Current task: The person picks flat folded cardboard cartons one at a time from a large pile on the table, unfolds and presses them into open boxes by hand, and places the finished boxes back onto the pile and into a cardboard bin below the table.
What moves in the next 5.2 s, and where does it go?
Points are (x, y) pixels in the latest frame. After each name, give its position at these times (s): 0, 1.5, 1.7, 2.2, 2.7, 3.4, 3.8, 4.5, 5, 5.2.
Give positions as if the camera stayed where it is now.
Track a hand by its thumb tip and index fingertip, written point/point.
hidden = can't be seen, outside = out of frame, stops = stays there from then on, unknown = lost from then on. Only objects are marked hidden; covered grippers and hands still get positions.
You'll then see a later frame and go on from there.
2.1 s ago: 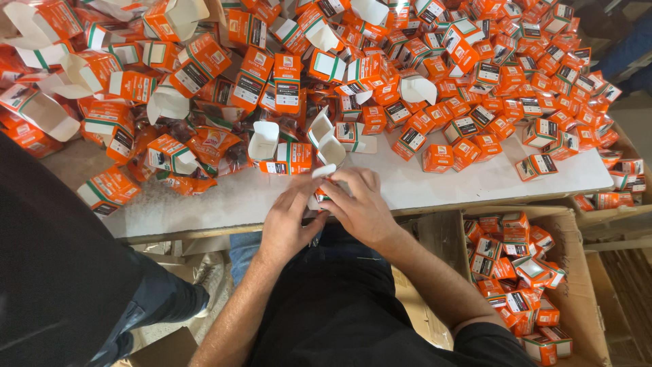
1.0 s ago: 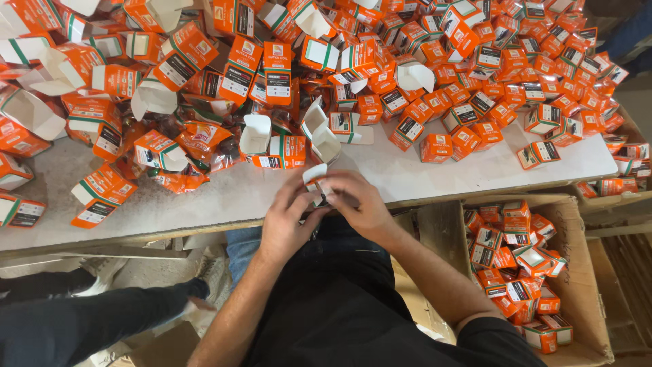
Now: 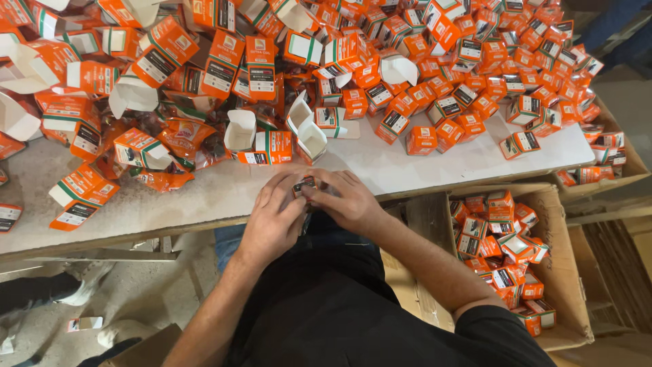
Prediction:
small orange carton: (141, 151) (148, 188) (240, 201) (313, 205) (300, 190) (298, 180) (292, 182) (296, 182) (303, 170) (307, 172)
orange plastic packet: (164, 179) hidden hidden hidden (327, 185) (333, 192) (296, 185) hidden hidden hidden
left hand: (304, 212)/(302, 201) (171, 200)/(109, 178) (258, 215)/(246, 188) (295, 222)/(306, 201) (286, 213)/(290, 197) (305, 207)/(283, 153) (299, 207)/(284, 154) (303, 202)/(291, 178) (300, 201)/(299, 177) (303, 203)/(301, 176)
right hand: (316, 206)/(308, 191) (256, 213)/(243, 199) (286, 196)/(274, 186) (319, 190)/(322, 166) (316, 181)/(320, 163) (332, 180)/(333, 168) (286, 199)/(293, 168) (297, 186)/(296, 178) (309, 186)/(301, 167) (313, 180)/(308, 157)

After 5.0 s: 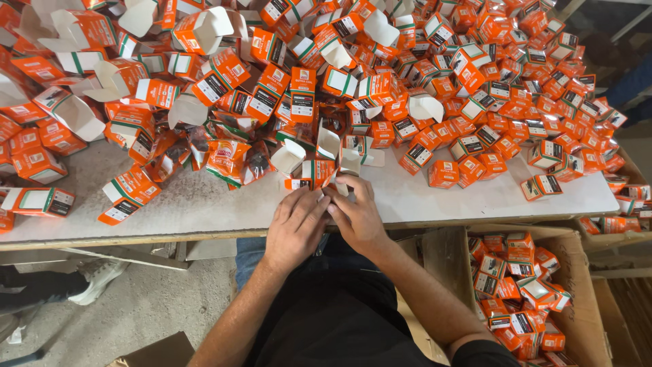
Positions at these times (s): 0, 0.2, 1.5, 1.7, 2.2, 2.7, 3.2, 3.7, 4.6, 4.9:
small orange carton: (329, 191) (333, 192) (331, 196) (331, 205) (330, 207) (355, 208) hidden hidden hidden hidden
small orange carton: (287, 158) (287, 158) (287, 158) (287, 158) (287, 158) (287, 158) (287, 158) (287, 158) (325, 212) (323, 202)
orange plastic packet: (226, 160) (226, 160) (226, 160) (226, 160) (226, 160) (226, 160) (227, 165) (333, 212) hidden hidden
left hand: (323, 219)/(325, 197) (325, 222)/(327, 196) (329, 216)/(328, 198) (326, 221)/(317, 200) (329, 223)/(314, 195) (290, 215)/(281, 202) (236, 175)/(221, 155) (303, 220)/(320, 207) (306, 237)/(313, 217) (313, 228)/(306, 211)
right hand: (332, 206)/(326, 187) (337, 201)/(334, 179) (337, 201)/(333, 191) (339, 212)/(329, 194) (334, 214)/(325, 200) (351, 223)/(345, 206) (411, 168)/(409, 152) (336, 212)/(336, 204) (335, 210)/(337, 200) (339, 204)/(341, 199)

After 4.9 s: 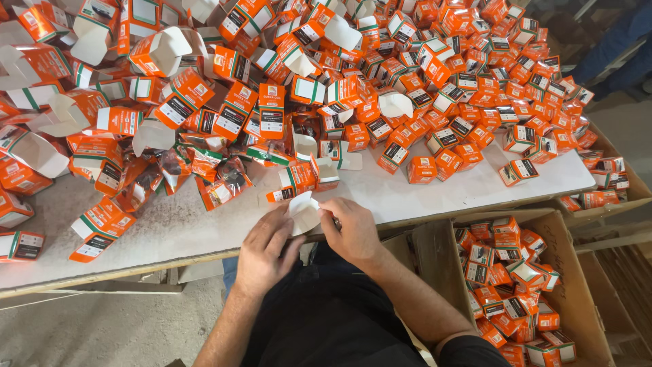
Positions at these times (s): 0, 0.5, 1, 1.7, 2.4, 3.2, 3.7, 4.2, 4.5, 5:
small orange carton: (304, 213) (304, 207) (300, 205) (302, 208) (309, 201) (306, 215) (305, 215) (421, 160) hidden hidden
left hand: (297, 239)/(288, 223) (309, 229)/(297, 197) (308, 228)/(296, 189) (310, 230)/(299, 205) (304, 227)/(303, 207) (300, 231)/(288, 212) (305, 233)/(301, 222) (292, 232)/(286, 212) (291, 232)/(287, 213) (234, 255)/(195, 220)
right hand: (321, 212)/(322, 207) (322, 203)/(322, 194) (311, 225)/(317, 197) (318, 229)/(309, 209) (321, 209)/(317, 193) (318, 227)/(307, 214) (315, 227)/(309, 215) (406, 167)/(415, 153) (404, 112)/(416, 96) (228, 223)/(224, 203)

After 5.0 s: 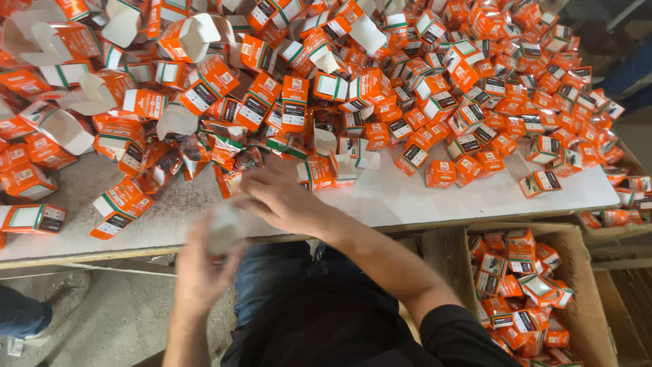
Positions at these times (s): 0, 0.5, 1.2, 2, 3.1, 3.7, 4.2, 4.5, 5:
small orange carton: (224, 230) (200, 219) (320, 214) (310, 199) (317, 199) (315, 207) (316, 213) (314, 211) (416, 153)
orange plastic packet: (236, 177) (261, 224) (296, 223) (337, 221) (315, 209) hidden hidden hidden hidden
left hand: (246, 244)/(211, 207) (224, 228)/(175, 203) (313, 238)/(308, 214) (308, 220)/(300, 192) (313, 228)/(307, 205) (314, 227)/(309, 212) (315, 229)/(298, 210) (313, 231)/(310, 217) (293, 219)/(300, 197)
right hand: (243, 213)/(241, 192) (266, 232)/(258, 218) (331, 208)/(337, 193) (334, 247)/(332, 216) (317, 222)/(318, 201) (321, 215)/(320, 198) (320, 223)/(314, 207) (318, 225)/(314, 212) (407, 170)/(418, 157)

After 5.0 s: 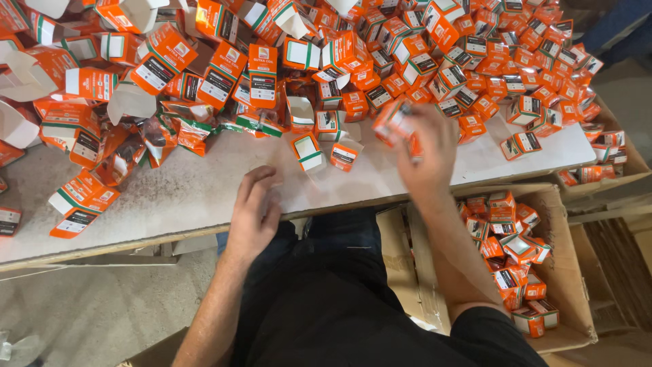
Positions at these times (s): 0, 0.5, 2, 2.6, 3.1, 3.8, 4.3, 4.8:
small orange carton: (308, 152) (268, 192) (295, 190) (288, 187) (298, 188) (301, 184) (300, 193) (300, 194)
orange plastic packet: (257, 123) (257, 123) (326, 187) (300, 190) (302, 187) (302, 187) hidden hidden
left hand: (274, 200)/(278, 177) (268, 204)/(253, 177) (282, 212)/(283, 191) (304, 210)/(287, 168) (306, 211)/(295, 183) (307, 208)/(297, 192) (306, 209)/(291, 193) (306, 210)/(286, 189)
right hand: (389, 141)/(400, 126) (293, 167)/(279, 146) (312, 177)/(314, 170) (303, 191)/(305, 174) (305, 190)/(309, 180) (319, 199)/(316, 176) (309, 202)/(302, 179) (309, 201)/(303, 187)

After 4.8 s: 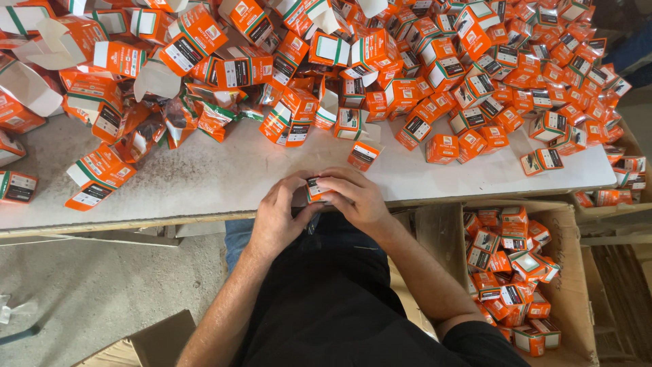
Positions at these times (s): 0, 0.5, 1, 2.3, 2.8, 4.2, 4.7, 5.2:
small orange carton: (363, 154) (363, 154) (363, 154) (342, 161) (324, 186) (318, 176) (318, 177) (323, 173)
orange plastic packet: (215, 120) (215, 120) (210, 122) (363, 197) (358, 187) (320, 186) (319, 186) hidden
left hand: (319, 206)/(301, 183) (310, 208)/(309, 194) (212, 132)/(199, 104) (346, 186)/(349, 162) (303, 204)/(311, 189) (318, 201)/(314, 171) (318, 203)/(314, 175) (318, 197)/(319, 175)
right hand: (323, 197)/(319, 183) (326, 209)/(320, 190) (443, 114)/(446, 95) (350, 205)/(349, 178) (342, 181)/(339, 169) (324, 192)/(329, 172) stops

